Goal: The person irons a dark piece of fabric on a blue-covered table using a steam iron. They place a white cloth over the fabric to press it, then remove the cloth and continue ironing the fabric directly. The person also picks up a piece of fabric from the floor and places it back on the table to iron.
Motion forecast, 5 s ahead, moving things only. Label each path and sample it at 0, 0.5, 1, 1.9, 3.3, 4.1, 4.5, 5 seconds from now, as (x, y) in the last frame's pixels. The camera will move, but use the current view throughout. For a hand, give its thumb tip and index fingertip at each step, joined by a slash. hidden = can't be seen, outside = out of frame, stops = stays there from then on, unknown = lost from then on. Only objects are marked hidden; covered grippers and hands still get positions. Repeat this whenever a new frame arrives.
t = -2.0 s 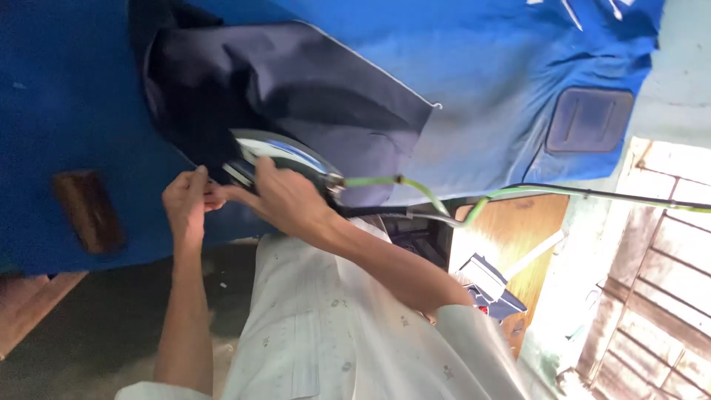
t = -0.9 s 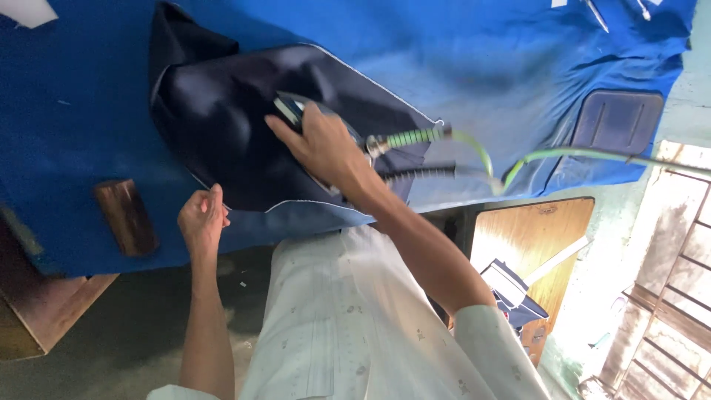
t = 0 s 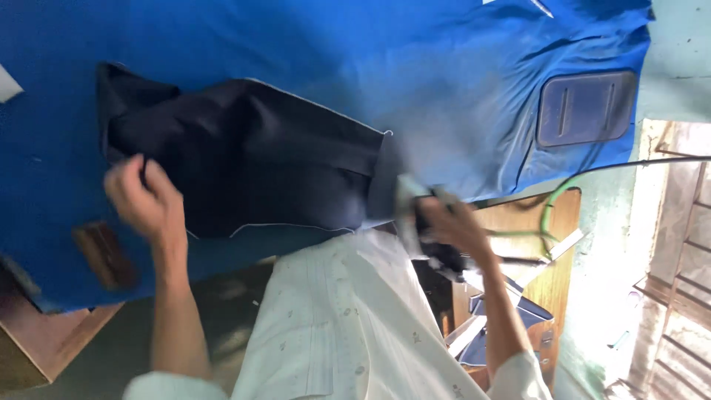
steam iron: (428, 228) (482, 203) (324, 185) (326, 202) (331, 234) (557, 137) (549, 142) (549, 142)
dark navy fabric piece: (250, 156) (236, 138) (203, 130) (210, 129) (226, 131) (211, 150) (145, 152) (29, 204)
left hand: (152, 166)/(143, 160) (176, 94)/(163, 102) (199, 161)/(184, 140) (192, 183)/(189, 167) (202, 64)/(180, 22) (177, 162)/(177, 170) (160, 193)/(177, 194) outside/(20, 168)
right hand: (433, 206)/(433, 212) (496, 175)/(497, 195) (289, 212)/(318, 193) (327, 156)/(340, 179) (297, 271)/(323, 262) (620, 82)/(593, 117) (463, 111)/(434, 66) (81, 154)/(11, 89)

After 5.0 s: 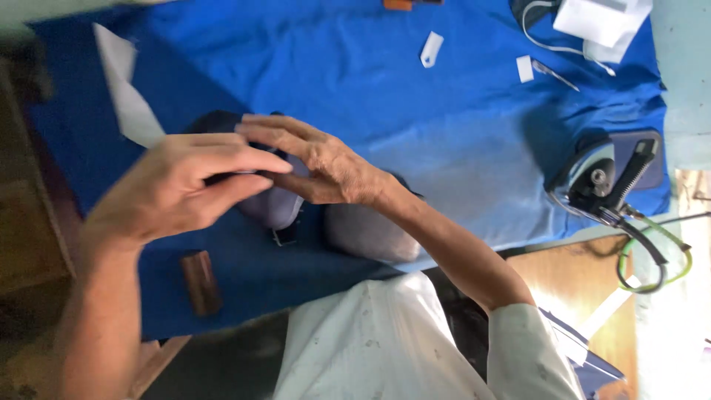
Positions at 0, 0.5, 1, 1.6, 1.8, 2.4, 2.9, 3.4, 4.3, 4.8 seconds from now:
steam iron: (602, 181) (602, 181) (602, 181) (602, 181) (602, 181) (602, 181) (602, 181) (602, 181) (602, 185) (460, 244)
dark navy fabric piece: (267, 194) (256, 143) (290, 195) (293, 200) (310, 203) (278, 193) stops
white pressing cloth: (126, 89) (126, 89) (126, 89) (126, 89) (126, 89) (84, 90) (338, 266) (392, 229) (373, 229) (369, 228)
left hand: (263, 185)/(284, 166) (145, 89)/(136, 85) (265, 261)/(271, 265) (351, 258)/(360, 237) (273, 203)/(276, 207) (123, 108)/(120, 109) (335, 281)/(319, 300) (347, 233)/(344, 227) (378, 247)/(377, 225) (338, 195)/(341, 180)
right hand: (271, 173)/(252, 127) (406, 110)/(382, 80) (374, 264)/(372, 243) (359, 259)/(362, 234) (388, 249)/(388, 227) (412, 232)/(409, 231) (350, 297)/(342, 254) (425, 237)/(436, 225) (635, 147)/(626, 173) (483, 230)/(490, 239)

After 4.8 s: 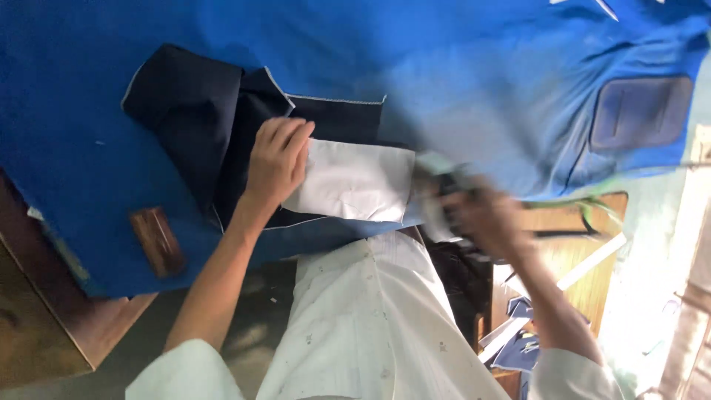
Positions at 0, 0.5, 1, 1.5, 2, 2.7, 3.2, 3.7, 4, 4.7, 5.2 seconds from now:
steam iron: (450, 206) (323, 188) (341, 131) (298, 151) (234, 282) (188, 365) (182, 325) (149, 334) (139, 331) (147, 286) (11, 224)
white pressing cloth: (350, 180) (359, 171) (360, 167) (332, 181) stops
left hand: (312, 144)/(315, 126) (351, 142)/(337, 144) (349, 137)/(338, 141) (222, 124)/(229, 115) (169, 241)/(128, 246) (153, 212)/(115, 225) (153, 210)/(115, 225) (153, 209)/(115, 224) (153, 210)/(115, 224) (154, 208)/(114, 222) (153, 205)/(112, 218)
right hand: (477, 188)/(483, 198) (326, 234)/(357, 219) (314, 217)/(341, 208) (309, 212)/(337, 205) (304, 210)/(339, 196) (283, 189)/(324, 185) (285, 188)/(323, 181) (284, 187)/(322, 180) (283, 186)/(319, 178) (312, 210)/(340, 196) (275, 179)/(308, 177)

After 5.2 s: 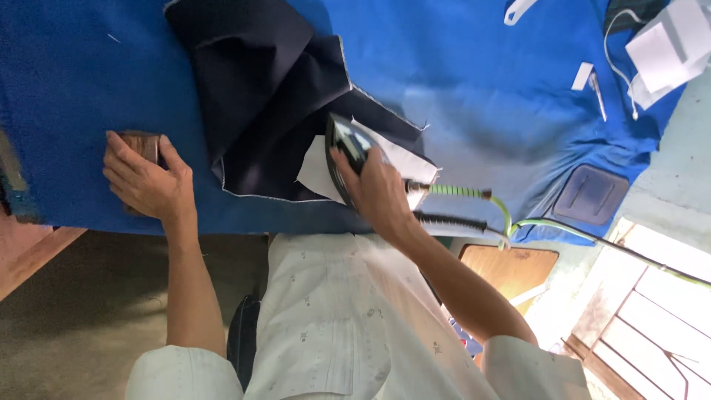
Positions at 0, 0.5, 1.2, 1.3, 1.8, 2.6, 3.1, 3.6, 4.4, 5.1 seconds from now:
steam iron: (358, 161) (381, 194) (375, 178) (371, 168) (430, 174) (493, 179) (586, 224) (599, 217) stops
white pressing cloth: (361, 167) (361, 167) (361, 167) (361, 167) (361, 167) (361, 167) (361, 167) (361, 167) (380, 178) outside
wooden block: (140, 164) (145, 165) (149, 164) (146, 161) (351, 176) (382, 172) (386, 170) (383, 170) (413, 50) (413, 50)
left hand: (162, 135)/(110, 134) (169, 154)/(119, 143) (173, 149)/(121, 141) (170, 146)/(119, 136) (374, 199)/(389, 177) (403, 190)/(421, 171) (397, 189)/(428, 169) (396, 189)/(427, 168) (417, 163)/(419, 155) (372, 119)/(366, 108)
right hand: (337, 158)/(359, 166) (347, 202)/(362, 195) (323, 184)/(353, 179) (320, 170)/(348, 171) (405, 155)/(420, 168) (484, 147)/(479, 169) (610, 197)/(590, 216) (636, 196)/(607, 213) (461, 247)/(457, 245) (416, 235)/(412, 230)

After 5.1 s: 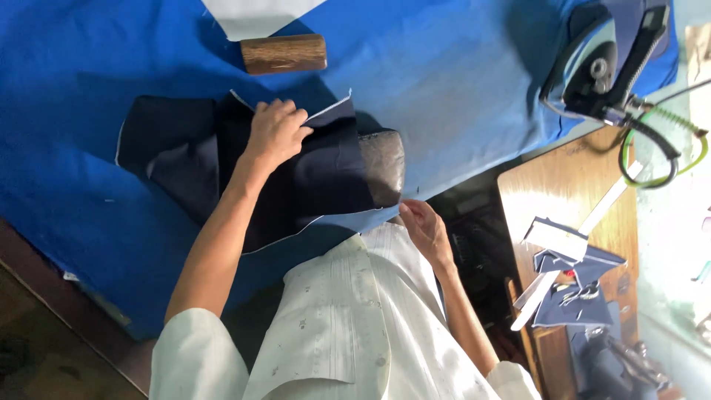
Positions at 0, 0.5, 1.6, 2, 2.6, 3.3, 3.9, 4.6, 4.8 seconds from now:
dark navy fabric piece: (239, 167) (240, 165) (207, 234) (234, 395) (155, 247) (178, 228) stops
left hand: (310, 128)/(299, 123) (304, 125)/(296, 127) (150, 320)/(155, 323) outside outside/(9, 269) outside outside/(355, 399) (393, 365)/(394, 361) (405, 392)/(409, 385)
right hand: (400, 206)/(402, 201) (343, 193)/(351, 188) (283, 259)/(279, 184) outside (175, 169)/(201, 131) (392, 175)/(412, 153) (377, 166)/(373, 145) (373, 254)/(371, 242) (369, 260)/(367, 246)

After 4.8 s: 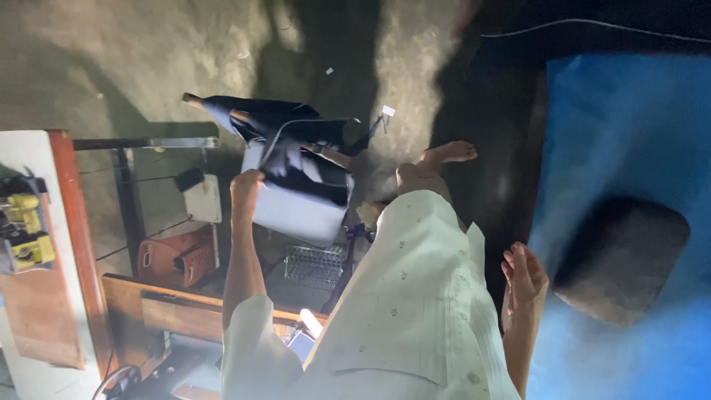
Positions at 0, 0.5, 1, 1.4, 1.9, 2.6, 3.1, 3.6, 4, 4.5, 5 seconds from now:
dark navy fabric piece: (261, 120) (261, 120) (261, 120) (256, 120) hidden outside outside outside outside outside outside
left hand: (266, 176)/(265, 180) (224, 132)/(227, 139) (220, 132)/(210, 129) (213, 136)/(208, 124) (461, 93)/(498, 53) outside/(708, 155) outside outside outside outside (576, 290)/(592, 312)
right hand: (515, 247)/(515, 245) (499, 242)/(499, 239) (502, 239)/(500, 237) (495, 239)/(494, 232) (432, 222)/(515, 156) (710, 388)/(681, 374) (599, 299)/(622, 316) (616, 352)/(619, 353) (622, 348)/(606, 345) (668, 325)/(658, 328) outside

